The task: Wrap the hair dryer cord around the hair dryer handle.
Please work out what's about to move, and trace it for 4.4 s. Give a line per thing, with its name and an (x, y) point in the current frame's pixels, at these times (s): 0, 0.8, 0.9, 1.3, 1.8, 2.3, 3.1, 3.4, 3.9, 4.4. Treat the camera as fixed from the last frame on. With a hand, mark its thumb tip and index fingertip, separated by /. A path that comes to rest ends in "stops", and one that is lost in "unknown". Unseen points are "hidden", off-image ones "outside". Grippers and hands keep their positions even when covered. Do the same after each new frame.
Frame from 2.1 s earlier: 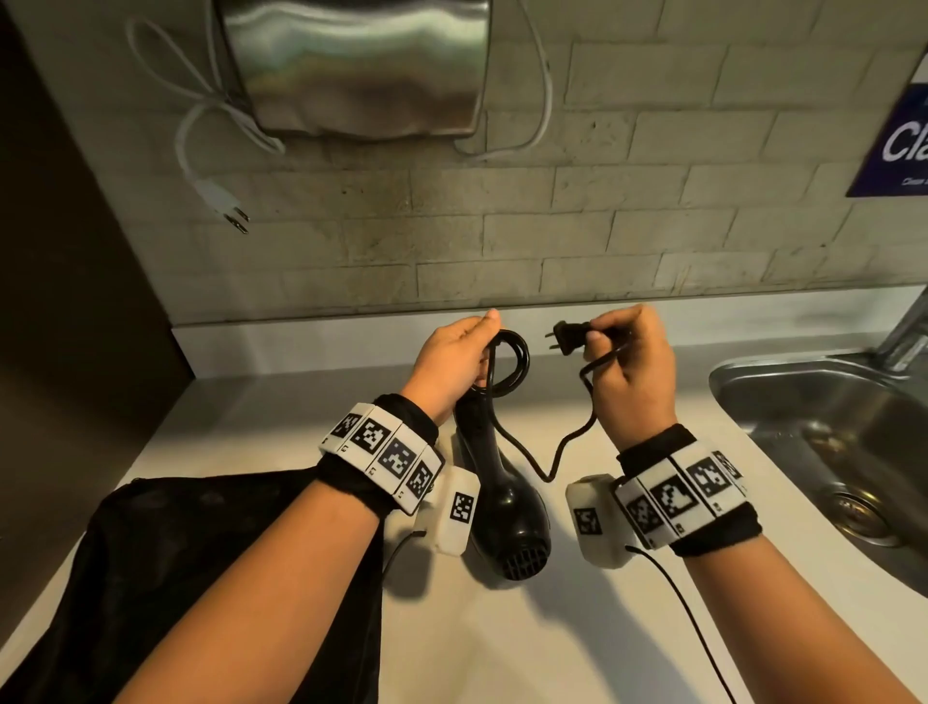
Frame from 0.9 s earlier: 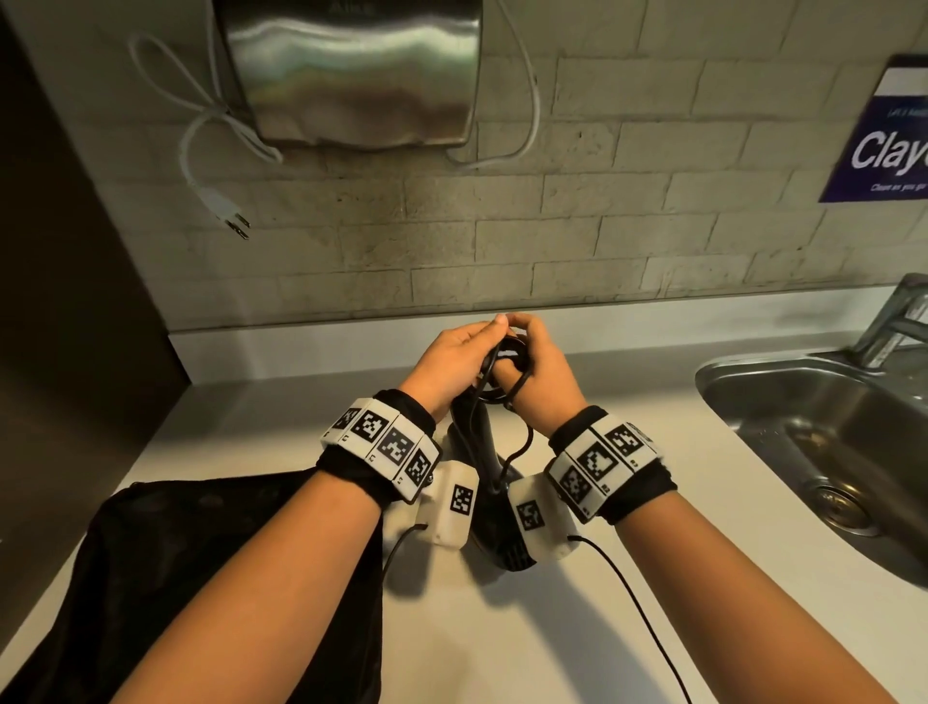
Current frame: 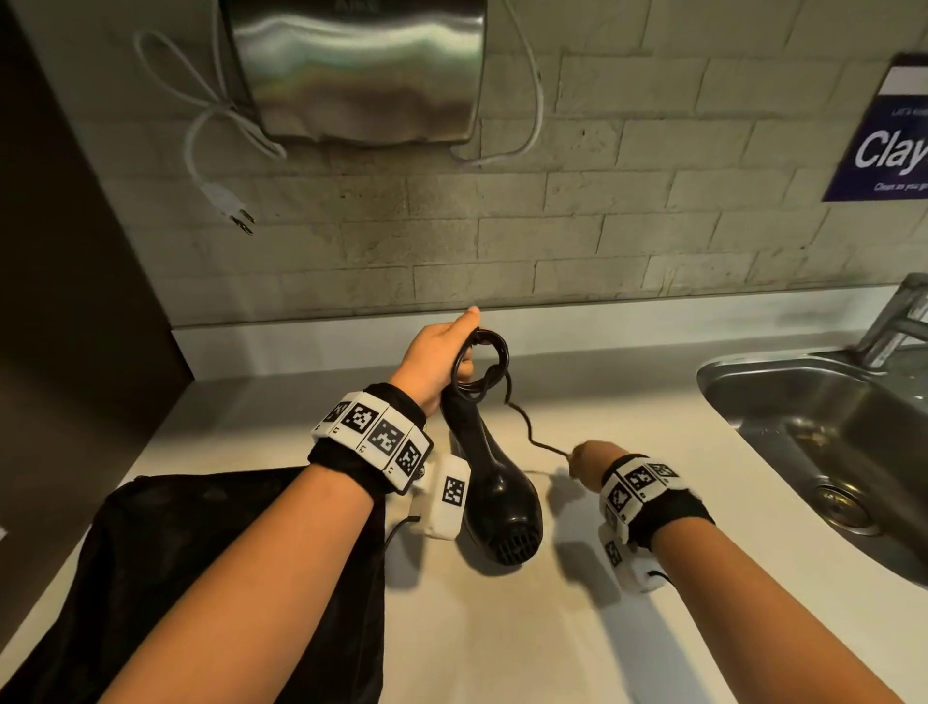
left hand: (478, 308)/(475, 341) (487, 306)/(468, 343) (488, 318)/(476, 345) (501, 334)/(495, 336) (502, 335)/(513, 331) (512, 311)/(518, 338) (484, 316)/(468, 350) (486, 316)/(474, 350) (480, 313)/(473, 341) (481, 305)/(496, 330)
right hand: (572, 462)/(572, 468) (546, 396)/(537, 416) (552, 412)/(544, 432) (493, 386)/(481, 390) (513, 336)/(508, 343) (531, 302)/(522, 307) (561, 370)/(543, 355) (585, 498)/(546, 485) (561, 482)/(553, 472) (540, 330)/(532, 321)

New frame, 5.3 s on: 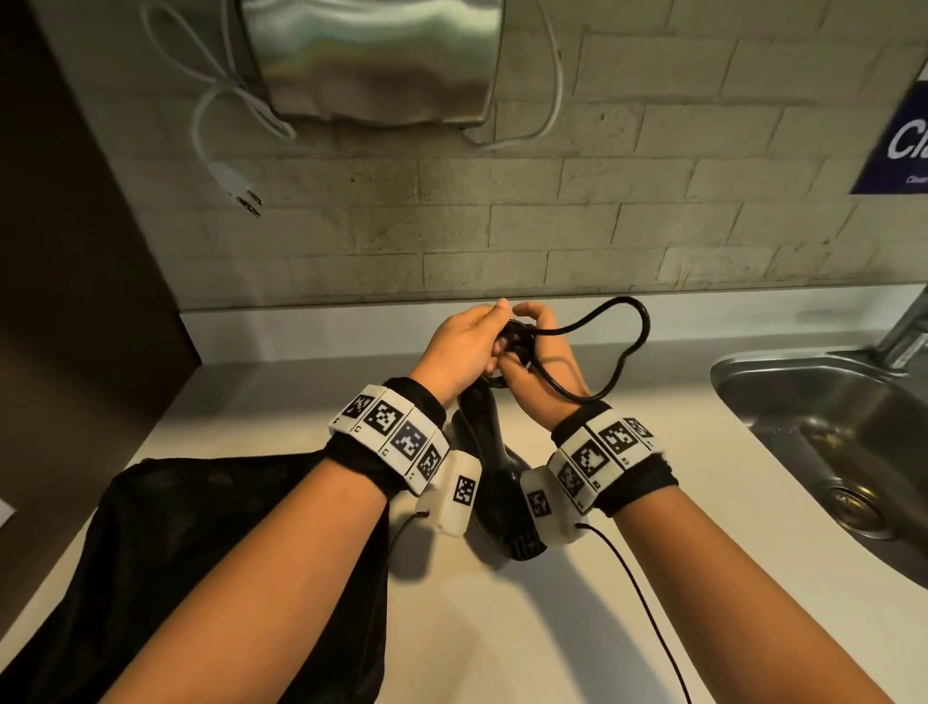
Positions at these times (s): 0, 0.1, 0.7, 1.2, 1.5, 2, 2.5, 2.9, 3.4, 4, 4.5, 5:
left hand: (506, 298)/(516, 329) (503, 296)/(510, 332) (498, 294)/(495, 328) (499, 295)/(489, 333) (490, 298)/(487, 333) (507, 320)/(507, 320) (525, 328)/(535, 326) (512, 303)/(521, 317) (503, 300)/(501, 332) (477, 300)/(475, 333) (484, 297)/(484, 325) (485, 291)/(501, 303)
right hand: (501, 354)/(506, 310) (498, 354)/(501, 338) (543, 445)/(542, 434) (483, 393)/(474, 378) (513, 390)/(507, 392) (508, 396)/(490, 375) (534, 319)/(528, 324) (534, 292)/(522, 301) (526, 351)/(510, 327) (553, 524)/(535, 489) (565, 391)/(563, 389) (498, 345)/(505, 341)

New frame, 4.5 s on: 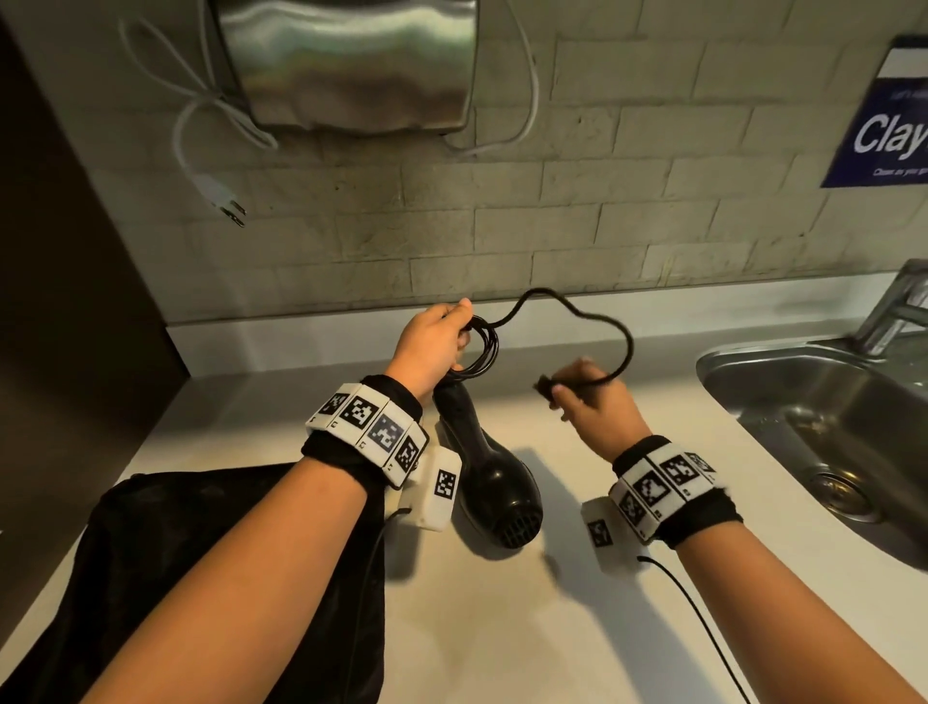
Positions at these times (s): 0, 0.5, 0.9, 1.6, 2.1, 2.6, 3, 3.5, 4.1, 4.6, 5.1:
left hand: (470, 298)/(471, 325) (471, 292)/(487, 303) (483, 295)/(499, 313) (473, 297)/(470, 328) (489, 305)/(484, 330) (488, 327)/(487, 332) (494, 318)/(494, 315) (511, 327)/(520, 318) (492, 306)/(493, 330) (484, 306)/(484, 321) (481, 300)/(491, 317)
right hand: (553, 388)/(551, 386) (485, 345)/(492, 340) (489, 347)/(506, 324) (556, 403)/(556, 420) (486, 402)/(471, 378) (511, 389)/(507, 393) (483, 387)/(469, 383) (535, 300)/(524, 316) (504, 360)/(494, 359) (531, 421)/(527, 420) (555, 364)/(546, 363)

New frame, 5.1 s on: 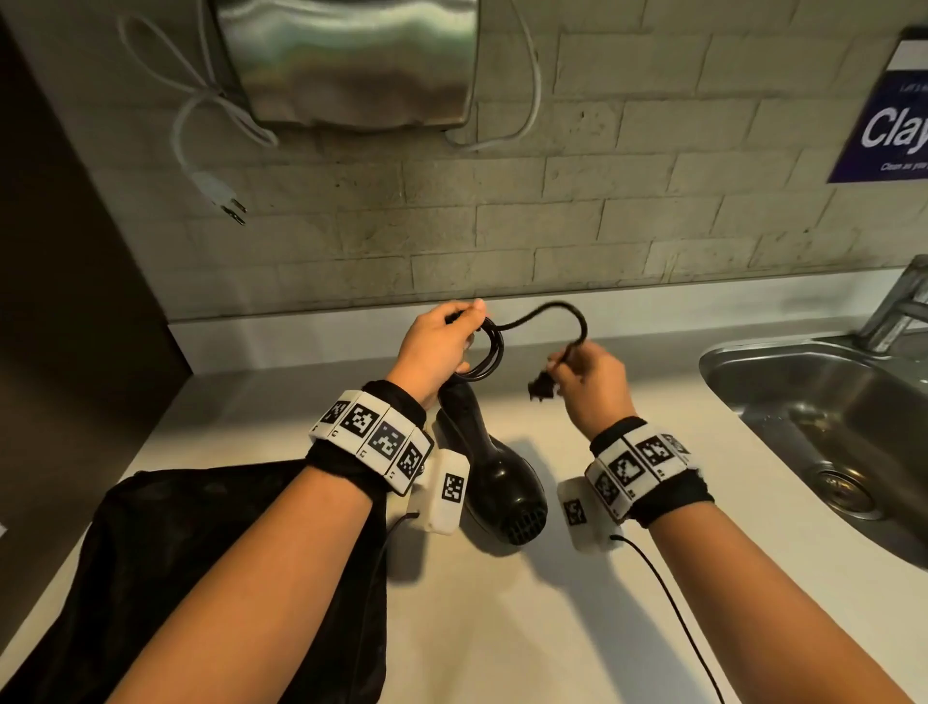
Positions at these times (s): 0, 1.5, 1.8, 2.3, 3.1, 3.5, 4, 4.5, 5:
left hand: (483, 299)/(492, 316) (493, 296)/(512, 289) (496, 298)/(524, 302) (467, 288)/(502, 295) (494, 318)/(498, 308) (497, 317)/(501, 310) (523, 322)/(532, 314) (480, 294)/(489, 289) (472, 291)/(483, 286)
right hand: (557, 362)/(548, 362) (507, 331)/(512, 335) (505, 328)/(536, 309) (495, 350)/(494, 334) (528, 385)/(518, 375) (526, 334)/(512, 355) (540, 279)/(529, 298) (559, 380)/(549, 383) (582, 301)/(587, 304)

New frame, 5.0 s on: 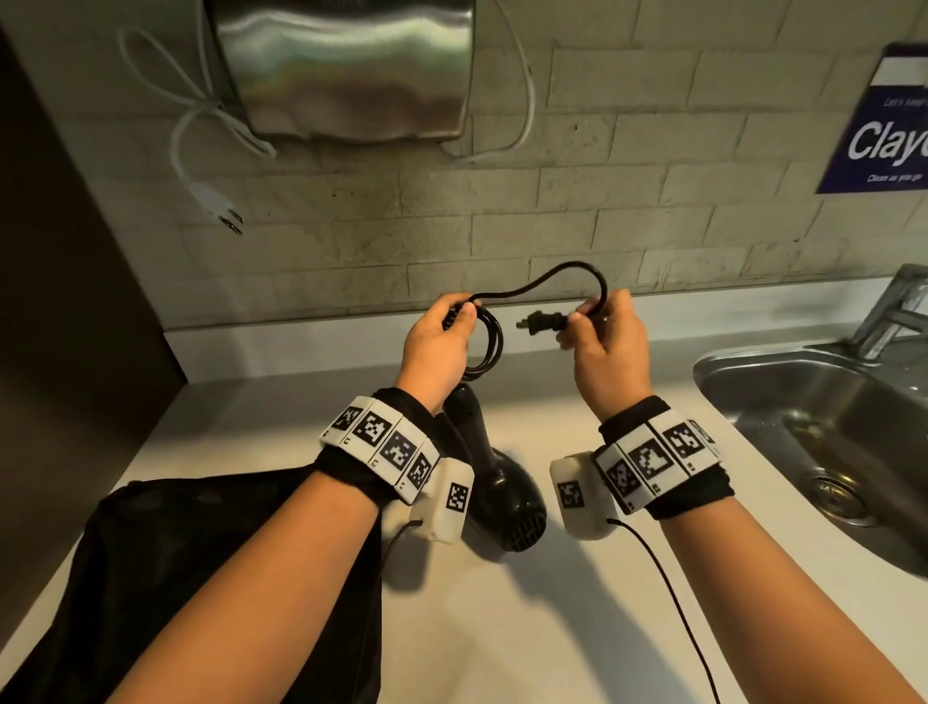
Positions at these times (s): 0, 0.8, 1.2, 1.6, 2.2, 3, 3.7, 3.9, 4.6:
left hand: (467, 300)/(478, 295) (487, 302)/(502, 303) (479, 304)/(498, 299) (474, 318)/(486, 312) (483, 322)/(491, 312) (499, 319)/(511, 322) (472, 302)/(481, 295) (479, 301)/(488, 295) (477, 299)/(502, 300)
right hand: (576, 310)/(580, 313) (495, 330)/(508, 321) (481, 344)/(482, 306) (539, 394)/(531, 415) (488, 395)/(479, 382) (529, 274)/(515, 283) (553, 339)/(544, 334) (549, 311)/(542, 302) (491, 336)/(494, 335)

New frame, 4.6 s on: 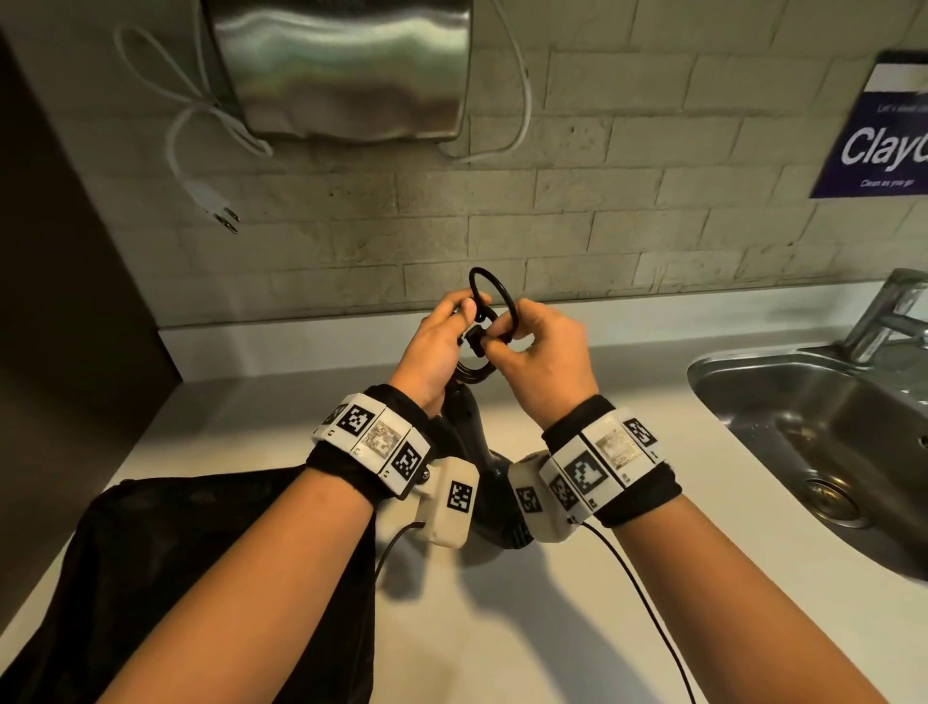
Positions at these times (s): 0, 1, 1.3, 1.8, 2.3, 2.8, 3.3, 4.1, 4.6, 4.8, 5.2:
left hand: (472, 300)/(497, 301) (463, 299)/(489, 311) (488, 322)/(493, 316) (496, 326)/(507, 321) (512, 327)/(520, 321) (474, 302)/(487, 298) (478, 303)/(497, 296) (493, 313)/(503, 311) (500, 337)/(500, 316) (501, 321)/(504, 319) (514, 336)/(515, 336)
right hand: (486, 336)/(489, 336) (528, 385)/(531, 394) (510, 398)/(497, 388) (549, 290)/(540, 299) (547, 275)/(539, 285) (534, 358)/(516, 354) (490, 348)/(493, 345) (483, 357)/(481, 312) (505, 361)/(500, 371) (528, 306)/(524, 301) (541, 294)/(544, 294)

